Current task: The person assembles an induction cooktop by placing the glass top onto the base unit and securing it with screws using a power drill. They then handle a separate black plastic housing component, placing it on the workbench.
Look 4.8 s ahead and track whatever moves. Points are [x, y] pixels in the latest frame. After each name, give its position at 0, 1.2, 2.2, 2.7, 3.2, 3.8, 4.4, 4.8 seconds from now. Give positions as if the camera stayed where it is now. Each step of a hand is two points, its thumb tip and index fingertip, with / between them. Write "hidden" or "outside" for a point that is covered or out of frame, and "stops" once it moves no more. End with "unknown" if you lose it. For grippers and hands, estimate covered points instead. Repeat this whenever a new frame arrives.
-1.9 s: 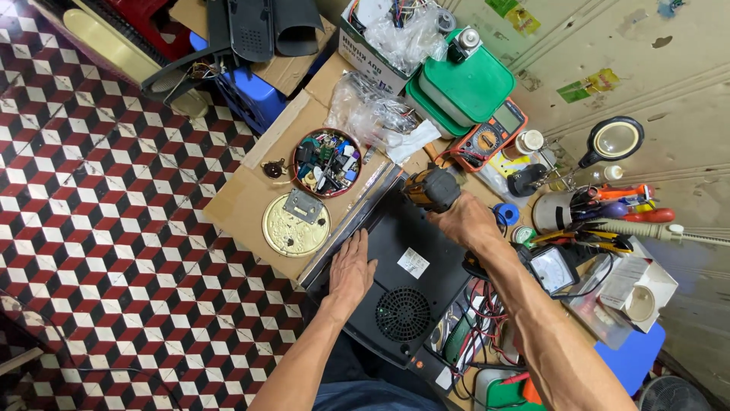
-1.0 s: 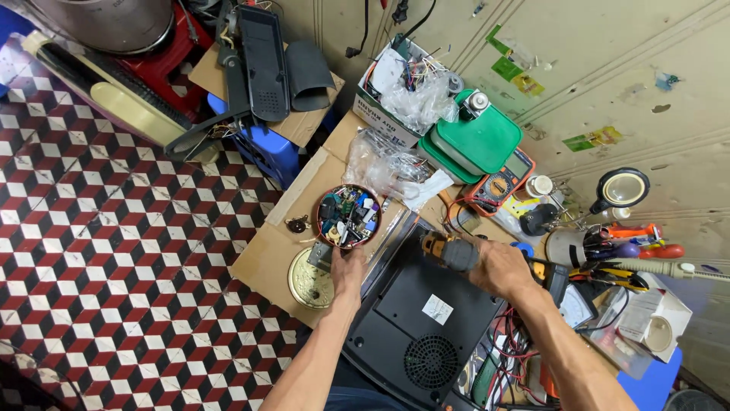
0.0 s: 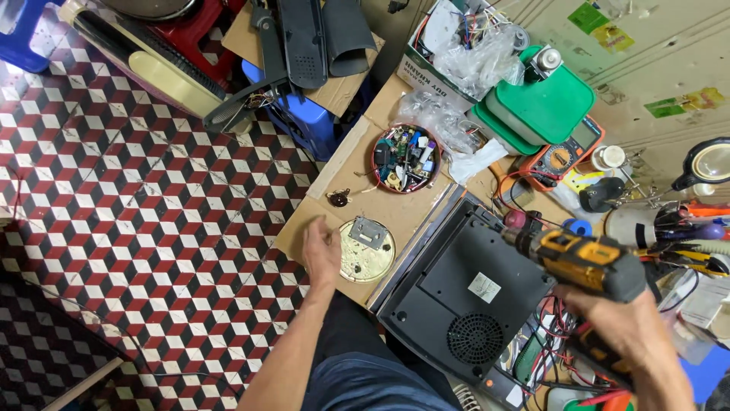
yellow and black cordless drill: [584, 263] [518, 360] [509, 364] [514, 364] [516, 364] [514, 364] [517, 361] outside
small grey metal plate: [367, 233] [367, 233] [372, 242] [361, 209] [368, 235] [360, 242] stops
left hand: [338, 231]/[323, 216] [362, 228]/[362, 219] [359, 254]/[366, 235] [356, 209]/[355, 205] [360, 229]/[359, 227] [371, 272]/[364, 262] [372, 269]/[363, 266] [343, 250]/[338, 247]
right hand: [559, 296]/[559, 267] [491, 375]/[494, 362] [482, 378]/[482, 368] [486, 378]/[485, 363] [486, 376]/[484, 361] [486, 375]/[484, 359] [489, 373]/[487, 357] outside/[513, 400]

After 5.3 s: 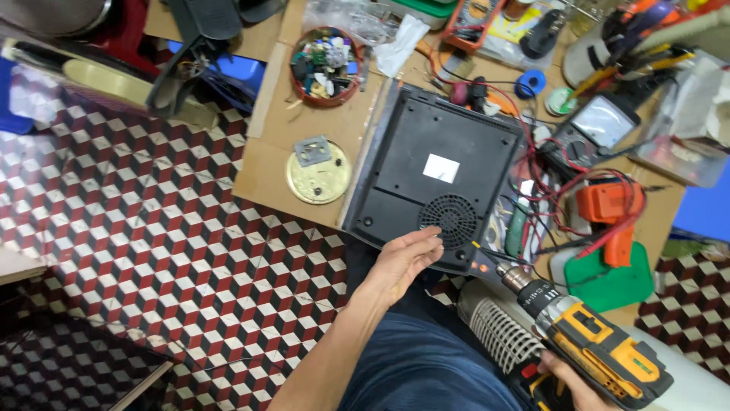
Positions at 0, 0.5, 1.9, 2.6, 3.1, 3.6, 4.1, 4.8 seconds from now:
yellow and black cordless drill: [593, 345] outside [517, 366] [520, 323] [523, 312] [529, 307] [524, 312] [529, 301]
left hand: [431, 242]/[437, 234] [457, 300]/[461, 308] [465, 285]/[473, 280] [471, 274]/[482, 273] [460, 270]/[461, 280] [440, 272]/[438, 268] [440, 270]/[439, 268] [351, 251]/[353, 252]
right hand: [547, 357]/[553, 334] outside [518, 385]/[531, 348] [531, 350]/[535, 313] [529, 333]/[531, 307] [533, 325]/[535, 296] [548, 331]/[534, 284] [572, 323]/[534, 269]

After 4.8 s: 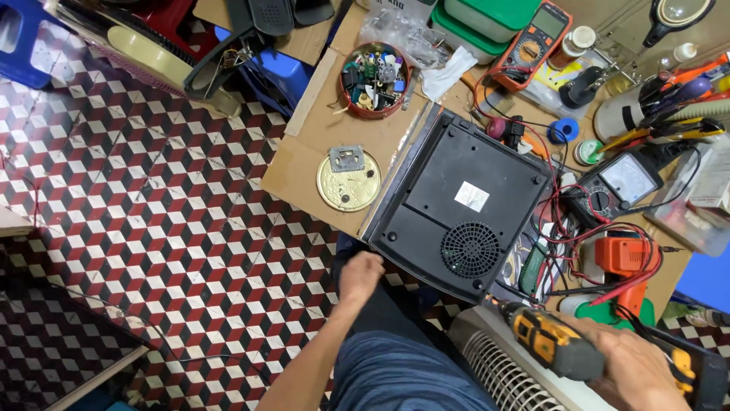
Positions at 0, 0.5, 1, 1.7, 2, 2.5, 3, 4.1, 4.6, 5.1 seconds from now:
yellow and black cordless drill: [555, 342] [491, 350] [443, 347] [399, 338] [395, 345] [393, 357] [384, 322] [405, 269] [412, 258] [413, 256]
left hand: [378, 258]/[379, 260] [337, 193]/[335, 190] [342, 195]/[340, 190] [332, 209]/[339, 202] [346, 227]/[354, 231] [359, 241]/[361, 248] [386, 244]/[390, 251] [372, 246]/[380, 247] [380, 240]/[383, 239] [382, 242]/[384, 244]
right hand: [598, 373]/[566, 312] [473, 365]/[488, 344] [425, 356]/[433, 348] [422, 336]/[411, 324] [415, 346]/[406, 327] [379, 365]/[399, 333] [387, 343]/[411, 303] [402, 289]/[411, 273] [405, 279]/[425, 255] [406, 273]/[421, 250]

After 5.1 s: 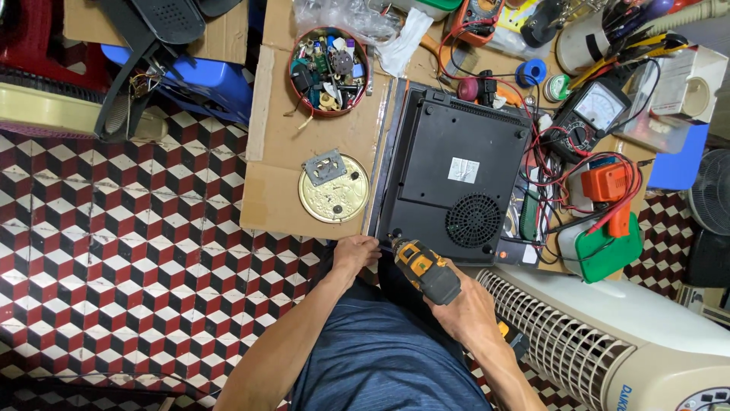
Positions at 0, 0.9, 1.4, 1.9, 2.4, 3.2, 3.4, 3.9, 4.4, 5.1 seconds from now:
yellow and black cordless drill: [427, 272] [424, 268] [417, 269] [427, 262] [421, 262] [459, 293] [472, 308] [439, 317] [470, 365] [579, 319]
left hand: [376, 241]/[378, 242] [374, 241]/[377, 243] [371, 242]/[373, 242] [344, 229]/[343, 228] [333, 213]/[328, 213] [343, 209]/[351, 204] [346, 209]/[351, 207] [345, 214]/[345, 212] [407, 211]/[410, 207] [504, 196]/[505, 198]
right hand: [426, 294]/[432, 262] [429, 293]/[435, 254] [429, 295]/[433, 251] [448, 281]/[428, 232] [449, 286]/[427, 232] [460, 320]/[463, 269] [447, 327]/[452, 312] [427, 335]/[430, 318] [469, 368]/[495, 324] [577, 328]/[596, 285]

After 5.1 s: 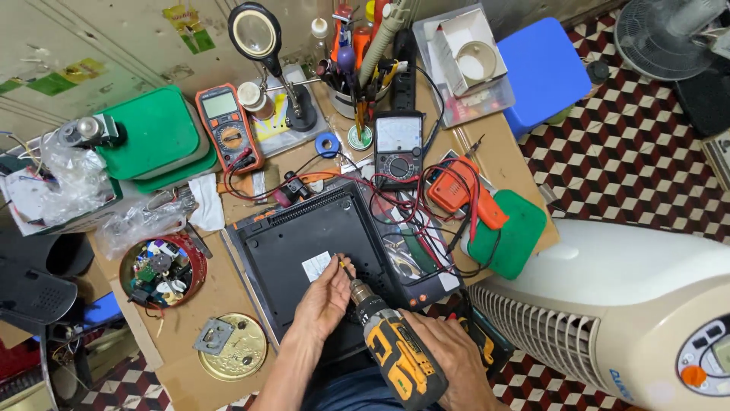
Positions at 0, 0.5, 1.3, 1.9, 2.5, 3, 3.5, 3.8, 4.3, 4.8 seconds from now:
yellow and black cordless drill: [401, 356] [431, 262] [412, 210] [399, 185] [373, 154] [371, 147] [369, 143] [365, 143] stops
left hand: [332, 258]/[340, 257] [368, 214]/[372, 209] [368, 193]/[369, 188] [366, 191]/[370, 183] [323, 265]/[266, 270] [329, 266]/[267, 266] stops
right hand: [405, 366]/[405, 308] [439, 275]/[435, 225] [424, 229]/[412, 186] [414, 200]/[398, 166] [391, 174]/[389, 156] [392, 167]/[394, 151] [390, 163]/[397, 149] [387, 162]/[391, 147] [390, 154]/[384, 139] [393, 130]/[353, 133]

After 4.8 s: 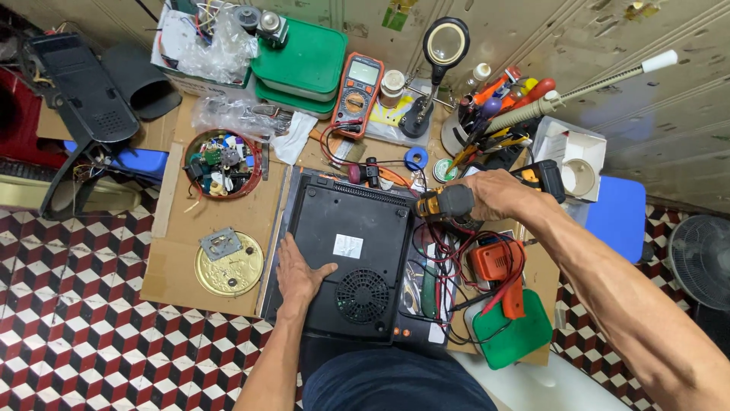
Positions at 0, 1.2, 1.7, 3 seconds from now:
yellow and black cordless drill: [447, 202] [469, 368] [490, 327] hidden
left hand: [337, 269]/[285, 234] [302, 255]/[282, 243] [298, 252]/[272, 246] [292, 287]/[260, 276]
right hand: [477, 212]/[442, 190] [441, 368]/[449, 351] [462, 327]/[462, 312] unknown

